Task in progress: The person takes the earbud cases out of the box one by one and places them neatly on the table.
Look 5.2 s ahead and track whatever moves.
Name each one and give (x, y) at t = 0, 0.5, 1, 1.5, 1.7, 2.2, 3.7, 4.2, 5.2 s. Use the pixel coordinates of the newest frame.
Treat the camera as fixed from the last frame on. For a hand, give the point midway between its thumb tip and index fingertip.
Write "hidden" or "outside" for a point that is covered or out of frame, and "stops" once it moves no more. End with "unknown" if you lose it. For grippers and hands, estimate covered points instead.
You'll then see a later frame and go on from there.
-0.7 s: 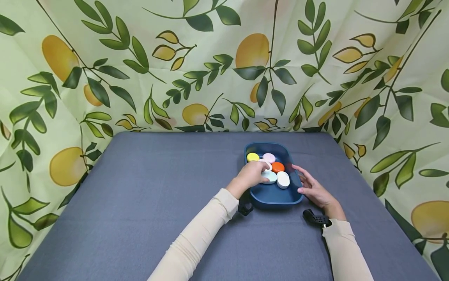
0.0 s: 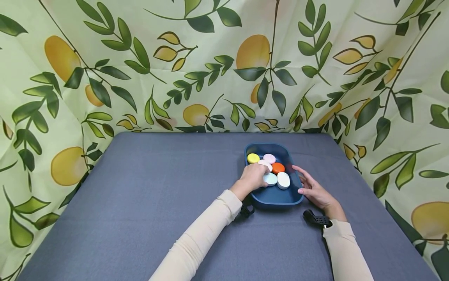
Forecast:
mint oval earbud case: (270, 179) (271, 174) (255, 163) (233, 159) (229, 161) stops
left hand: (272, 180) (273, 175) (256, 164) (234, 160) (229, 162) (228, 164) (266, 153) (274, 158) (269, 172)

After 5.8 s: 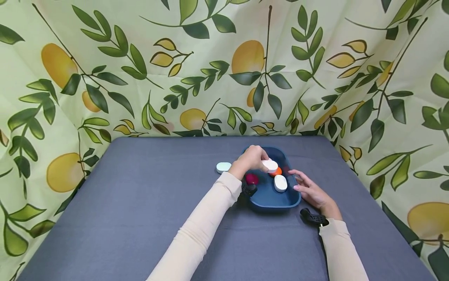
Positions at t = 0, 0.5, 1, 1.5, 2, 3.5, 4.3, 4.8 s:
pale pink oval earbud case: (269, 165) (259, 161) (237, 160) (219, 163) (207, 167) hidden (206, 168) (206, 168)
left hand: (272, 166) (260, 161) (239, 162) (220, 164) (208, 167) (239, 163) (278, 169) (279, 181)

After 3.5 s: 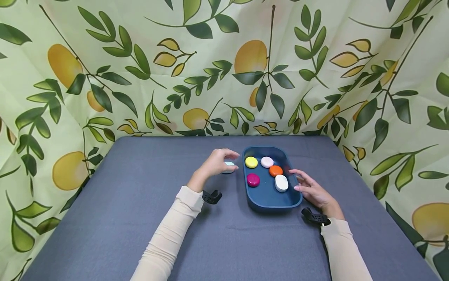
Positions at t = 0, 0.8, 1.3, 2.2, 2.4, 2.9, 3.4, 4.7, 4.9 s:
white oval earbud case: (281, 183) (281, 183) (276, 185) (275, 188) (275, 185) (271, 177) (251, 168) (196, 166) (192, 166)
left hand: (241, 163) (280, 168) (282, 180) (278, 189) (278, 187) (274, 179) (254, 171) (198, 167) (193, 167)

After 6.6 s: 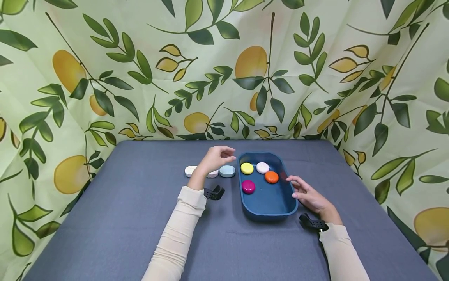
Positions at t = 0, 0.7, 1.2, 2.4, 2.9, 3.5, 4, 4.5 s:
orange round earbud case: (272, 177) (272, 177) (272, 178) (276, 171) (266, 173) (243, 176) (231, 181) (227, 184)
left hand: (238, 156) (272, 172) (270, 175) (276, 170) (265, 172) (242, 176) (230, 181) (227, 185)

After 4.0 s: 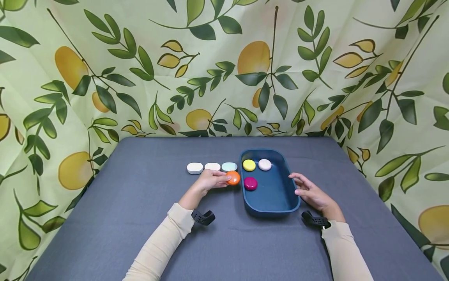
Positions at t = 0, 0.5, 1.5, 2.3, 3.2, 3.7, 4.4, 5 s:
pale lilac round earbud case: (265, 165) (265, 165) (265, 165) (265, 165) (266, 164) (272, 167) (274, 167) (277, 165)
left hand: (232, 178) (229, 182) (230, 177) (261, 164) (267, 164) (271, 166) (274, 168) (277, 165)

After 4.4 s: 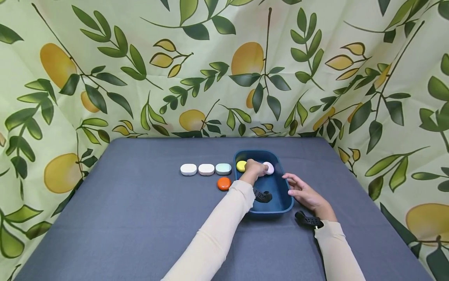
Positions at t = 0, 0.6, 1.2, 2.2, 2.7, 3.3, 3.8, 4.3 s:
pale lilac round earbud case: (268, 168) (271, 165) (260, 167) (230, 176) (218, 179) (209, 182) (206, 184) (205, 184)
left hand: (268, 169) (270, 165) (260, 167) (228, 175) (215, 179) (206, 182) (205, 184) (201, 185)

